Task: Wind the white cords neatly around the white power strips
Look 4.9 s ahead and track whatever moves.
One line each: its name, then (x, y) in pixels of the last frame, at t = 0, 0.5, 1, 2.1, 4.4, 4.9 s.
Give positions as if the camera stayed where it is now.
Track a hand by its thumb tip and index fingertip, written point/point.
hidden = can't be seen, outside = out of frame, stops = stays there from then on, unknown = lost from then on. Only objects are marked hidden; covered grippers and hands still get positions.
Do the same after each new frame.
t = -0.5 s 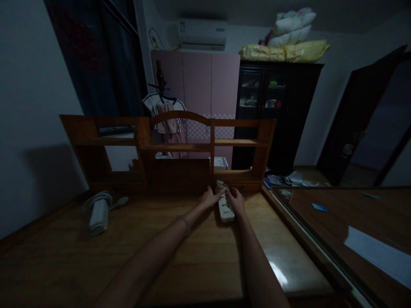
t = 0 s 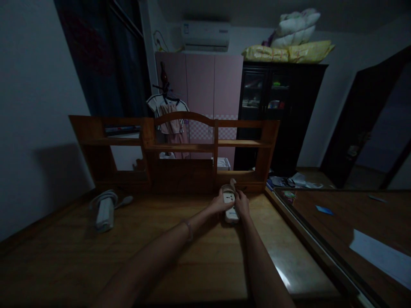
cream-white power strip with cord: (230, 204) (229, 204) (227, 204) (225, 204) (208, 200) (208, 200)
right hand: (236, 193)/(234, 190) (236, 196)/(234, 195) (236, 194)/(235, 193) (237, 195)/(234, 195) (239, 194)/(240, 191) (213, 171)/(214, 165)

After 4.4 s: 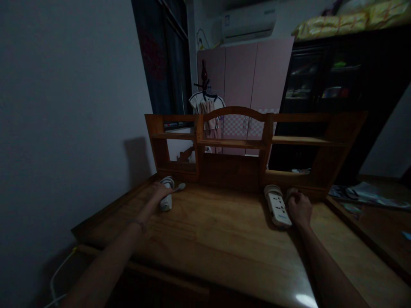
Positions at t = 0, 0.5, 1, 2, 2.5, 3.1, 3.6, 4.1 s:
white power strip with cord: hidden hidden (208, 183) (205, 190) (217, 203) (207, 192) (199, 184) (225, 193)
right hand: (294, 198)/(293, 195) (271, 170)/(270, 164) unknown

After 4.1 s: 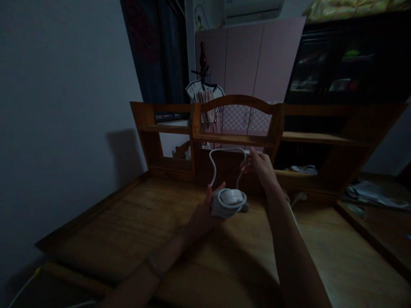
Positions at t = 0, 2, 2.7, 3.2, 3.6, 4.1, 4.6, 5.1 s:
white power strip with cord: (226, 204) hidden (216, 191) (205, 194) (205, 194) (225, 199) (197, 198) (201, 194)
right hand: (246, 148)/(245, 158) (220, 171)/(211, 156) (223, 175)/(218, 174) (235, 161)/(237, 168) (235, 184)/(240, 189) (241, 150)/(242, 156) (255, 143)/(255, 147) (224, 166)/(222, 171)

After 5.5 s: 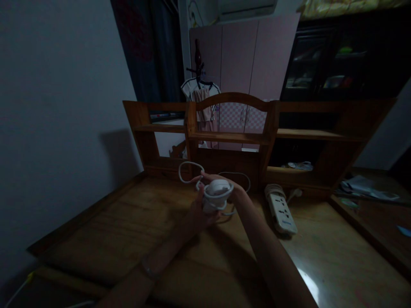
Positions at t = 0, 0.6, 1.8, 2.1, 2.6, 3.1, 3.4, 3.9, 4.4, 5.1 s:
white power strip with cord: (216, 197) (222, 193) (227, 201) (202, 195) (202, 198) (214, 194) (220, 203) (215, 194) (207, 190) (202, 200)
right hand: (202, 172)/(197, 184) (221, 161)/(220, 173) (235, 147)/(234, 152) (243, 141)/(239, 149) (231, 166)/(233, 159) (216, 182)/(206, 167) (208, 181)/(209, 179) (209, 168)/(210, 165) (212, 165)/(213, 163) (206, 168)/(201, 168)

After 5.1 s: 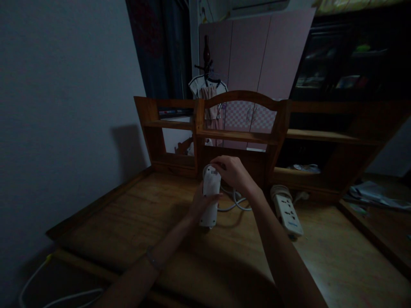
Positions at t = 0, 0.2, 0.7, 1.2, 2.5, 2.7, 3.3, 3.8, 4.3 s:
white power strip with cord: (209, 197) (214, 197) (214, 199) (209, 196) (207, 196) (206, 195) (205, 200) (205, 218) (207, 244)
right hand: (215, 165)/(210, 165) (223, 160)/(218, 159) (226, 160)/(222, 160) (214, 167)/(207, 157) (215, 174)/(212, 172) (214, 176)/(214, 174) (221, 180)/(221, 183) (231, 206)/(226, 202) (235, 220)/(220, 206)

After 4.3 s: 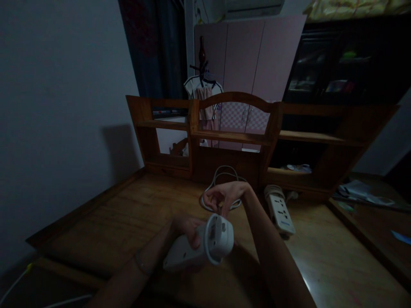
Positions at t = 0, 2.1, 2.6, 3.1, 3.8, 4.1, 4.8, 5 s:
white power strip with cord: (200, 246) (199, 203) (199, 205) (197, 203) (198, 204) (204, 211) (206, 216) (209, 219)
left hand: (196, 245)/(215, 237) (202, 183)/(211, 190) (199, 182)/(212, 191) (195, 187)/(205, 194) (195, 181)/(209, 189) (211, 203)/(216, 202) (219, 206)/(213, 181) (222, 222)/(219, 184)
right hand: (228, 220)/(213, 207) (214, 184)/(214, 190) (215, 186)/(217, 192) (212, 189)/(213, 195) (212, 179)/(216, 184) (222, 158)/(227, 163) (270, 129)/(264, 141) (288, 132)/(281, 135)

